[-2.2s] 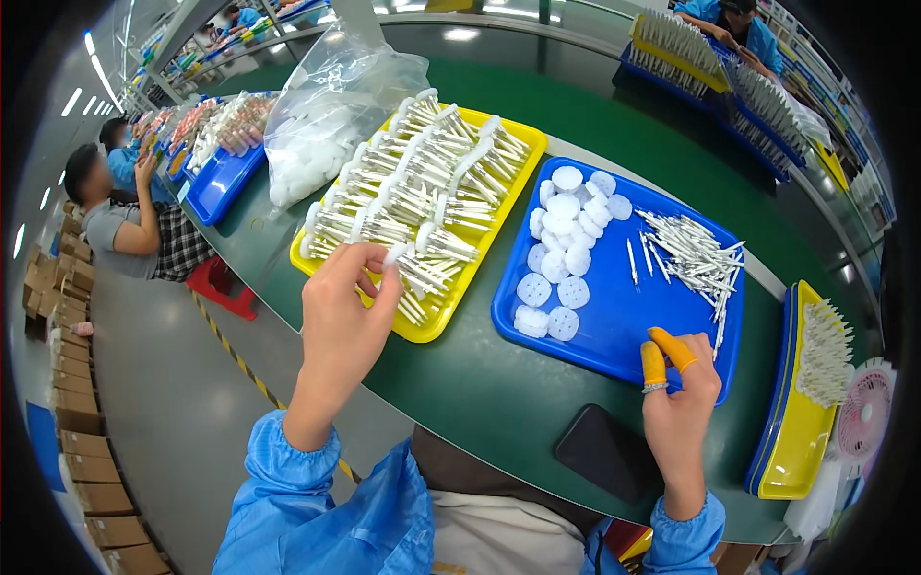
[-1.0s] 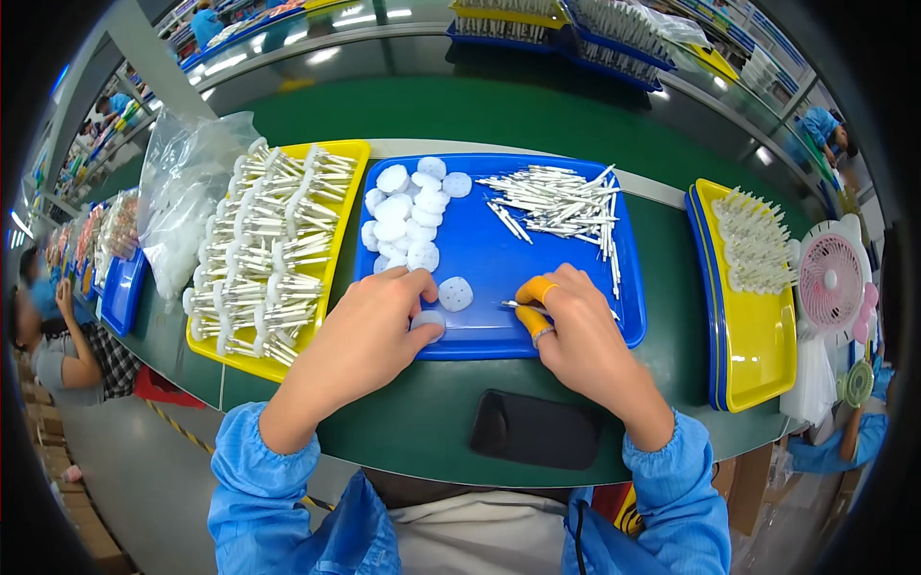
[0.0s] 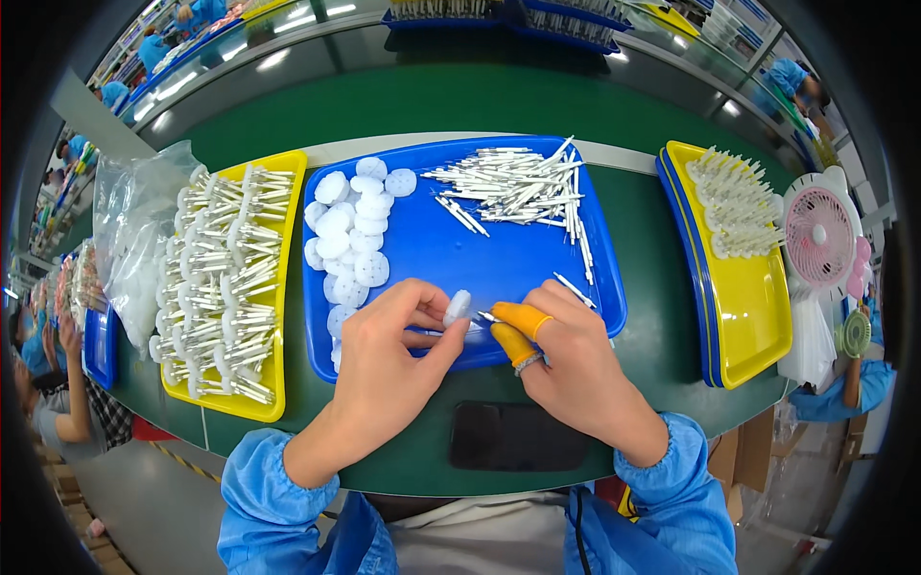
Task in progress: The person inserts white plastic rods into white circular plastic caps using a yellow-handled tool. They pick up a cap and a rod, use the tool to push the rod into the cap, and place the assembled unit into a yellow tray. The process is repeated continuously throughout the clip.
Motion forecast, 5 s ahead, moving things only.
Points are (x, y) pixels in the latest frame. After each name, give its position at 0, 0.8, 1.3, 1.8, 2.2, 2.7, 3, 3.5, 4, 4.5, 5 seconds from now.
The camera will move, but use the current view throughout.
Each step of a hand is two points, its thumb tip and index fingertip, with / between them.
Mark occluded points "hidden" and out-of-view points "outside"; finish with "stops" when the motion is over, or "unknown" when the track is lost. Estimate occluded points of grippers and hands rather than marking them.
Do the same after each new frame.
white round plastic cap: (456, 308) (460, 322) (463, 316) (444, 309) (449, 310) (460, 317) (461, 318) (463, 321) (462, 326) (412, 281) (449, 310)
thin white plastic rod: (489, 318) (475, 328) (484, 350) (479, 333) (481, 341) (491, 353) (492, 358) (475, 342) (458, 327) (441, 312) (467, 356)
thin white plastic rod: (574, 290) (574, 290) hidden hidden hidden (490, 329) (482, 327) (476, 327) (471, 330) (447, 302) (478, 351)
thin white plastic rod: hidden hidden hidden hidden hidden hidden hidden hidden hidden (445, 222) (471, 327)
left hand: (459, 323)/(448, 310) (456, 335)/(453, 321) (457, 330)/(452, 313) (448, 317)/(448, 303) (450, 320)/(447, 307) (458, 328)/(460, 313) (460, 333)/(462, 310) (458, 335)/(458, 320) (453, 344)/(456, 327) (413, 292)/(404, 284) (452, 321)/(448, 306)
right hand: (519, 361)/(504, 327) (506, 373)/(493, 347) (523, 340)/(507, 315) (563, 306)/(544, 268) (571, 304)/(560, 272) (514, 356)/(490, 322) (519, 360)/(494, 335) (509, 371)/(494, 346) (499, 366)/(492, 354) (469, 239)/(466, 224) (515, 360)/(478, 325)

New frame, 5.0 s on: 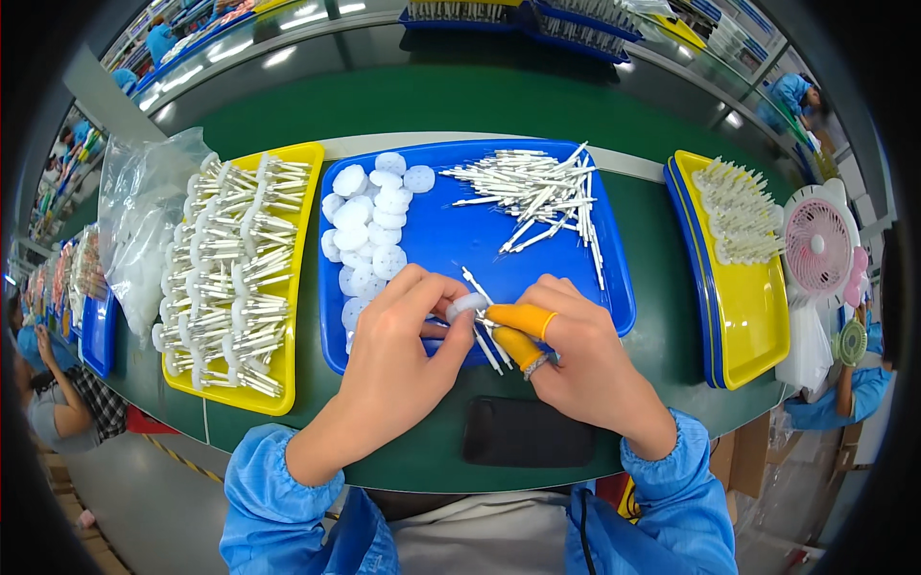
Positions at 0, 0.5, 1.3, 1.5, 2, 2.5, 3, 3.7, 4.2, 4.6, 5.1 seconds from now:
white round plastic cap: (465, 306) (469, 311) (422, 275) (433, 286) (458, 302) (458, 305) (463, 308) (436, 279) (230, 247) hidden hidden
white round plastic cap: (419, 178) (419, 178) (419, 178) (419, 178) (419, 178) (419, 178) (419, 178) (419, 178) (419, 178) (419, 178) (448, 230)
thin white plastic rod: (486, 349) (472, 335) (450, 313) (451, 334) (475, 350) (478, 350) (474, 333) (470, 309) hidden hidden hidden
thin white plastic rod: (497, 345) (482, 329) (459, 303) (462, 325) (482, 343) (484, 344) (481, 325) (476, 296) hidden hidden hidden
thin white plastic rod: (488, 322) (484, 317) (462, 294) (471, 315) (493, 334) (491, 333) (486, 315) (479, 289) hidden hidden hidden
thin white plastic rod: (475, 283) (475, 283) (472, 276) (483, 293) (486, 313) (483, 313) (479, 312) (465, 289) hidden hidden hidden
left hand: (469, 315)/(466, 301) (469, 324)/(464, 311) (422, 285)/(417, 270) (436, 295)/(428, 281) (455, 316)/(456, 297) (450, 315)/(456, 298) (461, 323)/(459, 309) (437, 292)/(427, 285) (233, 250)/(219, 245) (377, 235)/(368, 217) (410, 174)/(408, 171)
right hand: (530, 356)/(496, 320) (518, 357)/(502, 337) (494, 298)/(496, 282) (501, 318)/(499, 294) (528, 343)/(497, 313) (526, 356)/(504, 320) (514, 359)/(499, 337) (531, 282)/(518, 258) (548, 289)/(534, 268) (550, 315)/(526, 276) (541, 316)/(517, 277)

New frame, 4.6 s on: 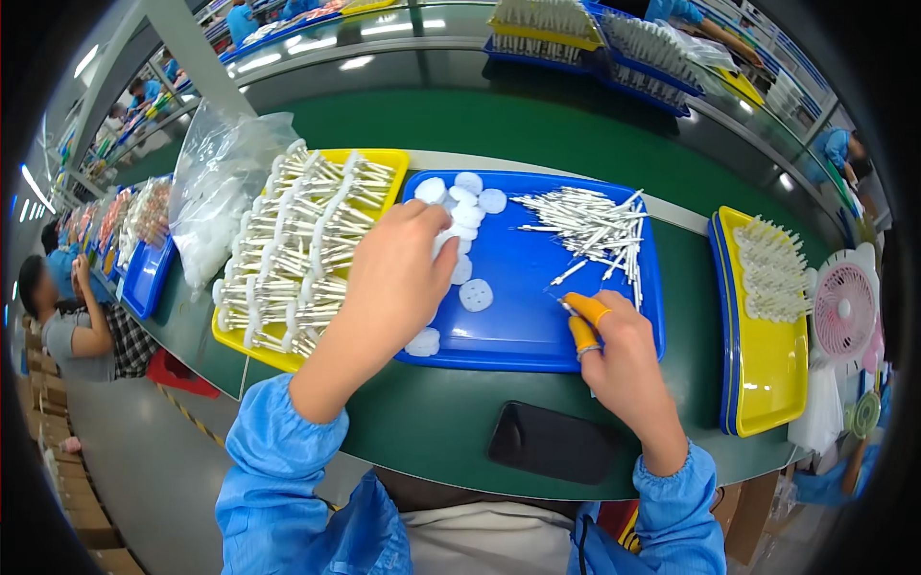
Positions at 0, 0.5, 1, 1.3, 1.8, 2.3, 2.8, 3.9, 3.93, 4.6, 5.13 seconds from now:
white round plastic cap: (492, 200) (511, 249) (533, 312) (529, 325) (521, 313) (526, 326) (510, 303) (522, 320) (522, 320) (508, 309) (516, 319)
thin white plastic rod: (567, 306) (555, 301) (551, 314) (538, 319) (541, 330) (533, 337) (531, 332) hidden hidden (530, 339) (528, 361)
thin white plastic rod: (570, 270) (570, 270) (570, 270) (570, 270) (570, 270) (570, 270) (570, 270) (537, 323) (537, 325) (537, 335) (537, 353)
left hand: (447, 243)/(441, 226) (482, 195)/(480, 192) (534, 316)/(534, 295) (526, 316)/(527, 313) (516, 326)/(515, 310) (522, 340)/(521, 325) (502, 314)/(504, 302) (518, 335)/(513, 321) (519, 334)/(514, 321) (505, 322)/(504, 305) (513, 328)/(517, 314)
right hand: (586, 341)/(571, 302) (579, 340)/(563, 301) (570, 363)/(561, 320) (567, 376)/(559, 338) (569, 382)/(559, 343) (558, 383)/(554, 363) (575, 314)/(561, 294) (564, 364)/(548, 333) (561, 366)/(547, 336) (579, 318)/(568, 302) (569, 356)/(549, 319)

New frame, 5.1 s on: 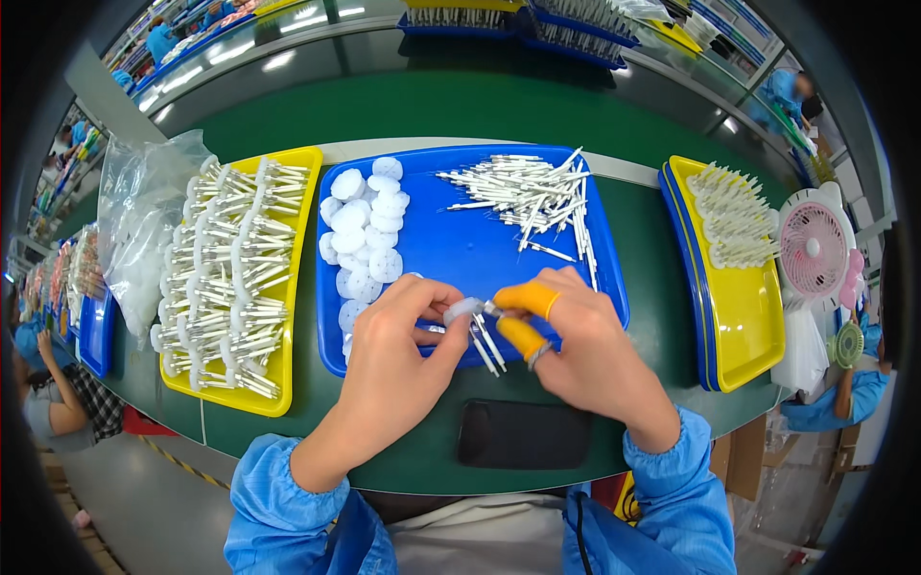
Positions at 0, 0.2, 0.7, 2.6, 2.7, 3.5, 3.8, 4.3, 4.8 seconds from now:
white round plastic cap: (462, 310) (463, 312) (464, 312) (461, 309) (461, 308) (474, 317) (432, 273) (251, 178) (266, 163)
thin white plastic rod: (484, 354) (484, 354) (490, 336) (486, 349) (486, 349) (497, 352) (465, 305) hidden hidden
thin white plastic rod: (491, 345) (492, 348) (492, 328) (494, 343) (494, 343) (470, 313) (461, 302) hidden hidden
thin white plastic rod: (492, 308) (487, 324) (485, 316) (497, 334) (497, 334) (481, 303) (475, 292) hidden hidden
thin white plastic rod: (551, 252) (551, 252) (551, 252) (489, 314) (489, 314) (463, 297) (452, 289) hidden hidden
thin white plastic rod: hidden hidden hidden hidden hidden hidden (590, 240) (541, 282) (536, 276)
left hand: (461, 320)/(462, 304) (463, 323)/(467, 305) (466, 328)/(453, 317) (462, 321)/(456, 311) (462, 322)/(455, 312) (467, 333)/(467, 320) (432, 286)/(425, 270) (250, 195)/(242, 199) (273, 165)/(256, 156)
right hand: (527, 340)/(499, 304) (528, 360)/(493, 322) (525, 357)/(501, 327) (530, 353)/(509, 326) (529, 352)/(512, 327) (524, 343)/(505, 318) (615, 287)/(598, 257) (573, 294)/(559, 276) (563, 301)/(553, 279)

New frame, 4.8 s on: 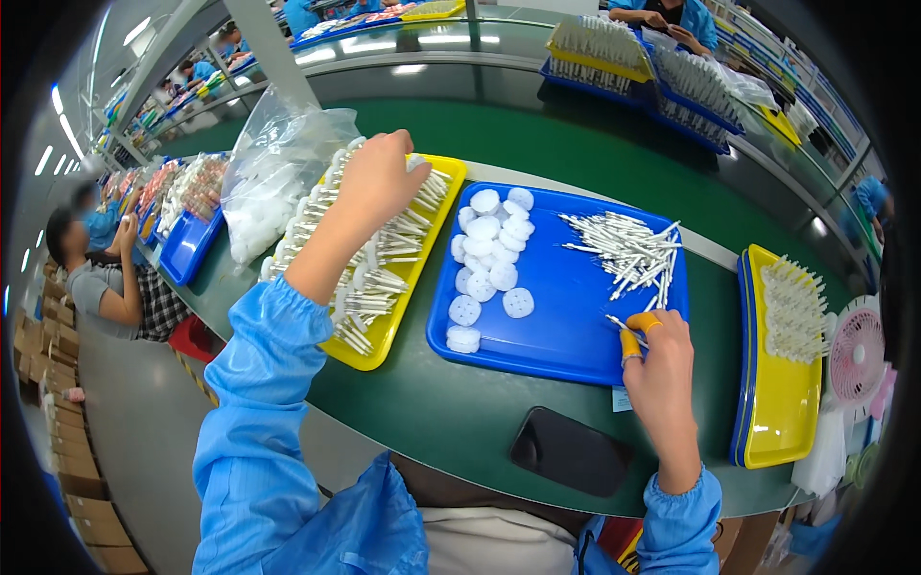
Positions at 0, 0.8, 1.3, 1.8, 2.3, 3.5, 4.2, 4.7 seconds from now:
white round plastic cap: (518, 302) (556, 319) (563, 325) (564, 340) (558, 323) (563, 333) (564, 347) (553, 322)
thin white plastic rod: (617, 322) (599, 331) (581, 347) (572, 350) (574, 352) (582, 363) (573, 361) (566, 359)
thin white plastic rod: hidden hidden hidden (639, 337) hidden (584, 343) (575, 350) (576, 351)
thin white plastic rod: hidden (649, 306) (649, 306) (649, 306) (649, 306) (649, 306) (649, 306) (632, 321)
left hand: (421, 165)/(406, 152) (552, 328)/(561, 300) (562, 336)/(565, 321) (560, 351)/(562, 336) (551, 332)/(554, 321) (562, 344)/(567, 330) (560, 362)/(564, 345) (555, 333)/(553, 323)
right hand: (634, 350)/(631, 328) (602, 364)/(601, 327) (601, 388)/(592, 349) (591, 392)/(587, 373) (616, 357)/(613, 336) (606, 391)/(593, 353) (583, 397)/(583, 382) (646, 343)/(639, 321)

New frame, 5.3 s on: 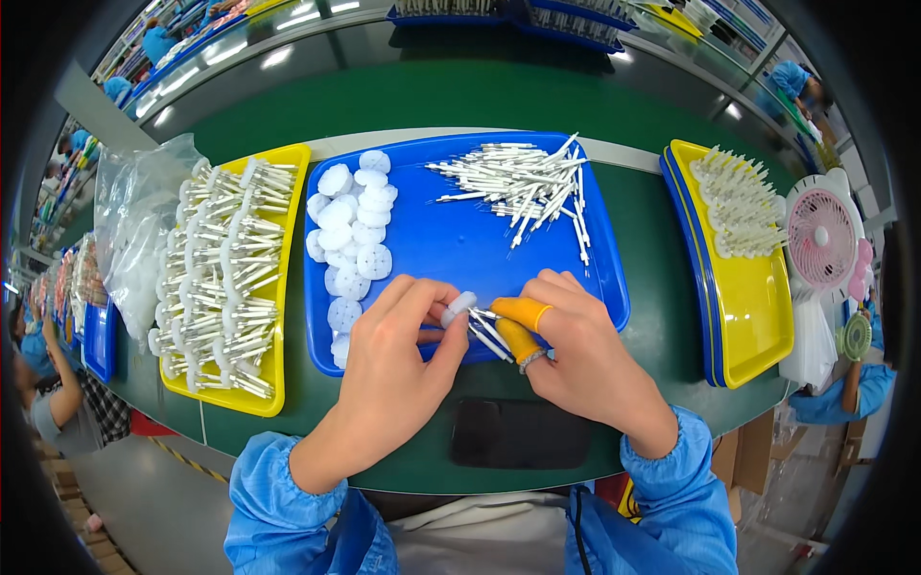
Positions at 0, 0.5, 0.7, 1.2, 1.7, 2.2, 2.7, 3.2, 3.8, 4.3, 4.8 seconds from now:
white round plastic cap: (458, 308) (465, 315) (463, 320) (431, 287) (440, 293) (454, 303) (459, 315) (439, 296) (256, 226) (172, 300) hidden
thin white plastic rod: (488, 342) (473, 337) (467, 334) (452, 329) (459, 345) (477, 353) (473, 342) (469, 332) (295, 246) hidden hidden
thin white plastic rod: (494, 335) (480, 327) (474, 324) (460, 316) (465, 338) (483, 344) (476, 335) (470, 326) (289, 233) hidden hidden
thin white plastic rod: (485, 313) (478, 321) (474, 326) (466, 311) (473, 324) (491, 334) (482, 327) (473, 321) (288, 232) hidden hidden
thin white plastic rod: hidden hidden hidden (451, 198) (470, 290) (483, 312) (475, 317) (478, 313) (290, 226) hidden hidden
thin white plastic rod: hidden hidden hidden hidden hidden hidden hidden hidden (514, 269) (517, 291) (504, 295)
left hand: (460, 319)/(459, 306) (464, 330)/(459, 315) (463, 339)/(459, 319) (428, 298)/(427, 285) (441, 302)/(433, 286) (453, 316)/(453, 299) (461, 330)/(452, 316) (440, 310)/(433, 299) (260, 239)/(251, 228) (174, 304)/(168, 302) (326, 297)/(308, 275)
right hand: (529, 351)/(499, 317) (513, 365)/(500, 346) (510, 367)/(499, 351) (481, 217)/(470, 203) (506, 315)/(482, 278) (529, 351)/(496, 313) (508, 360)/(489, 336) (521, 309)/(495, 284) (549, 291)/(526, 266) (531, 311)/(520, 286) (525, 321)/(510, 289)

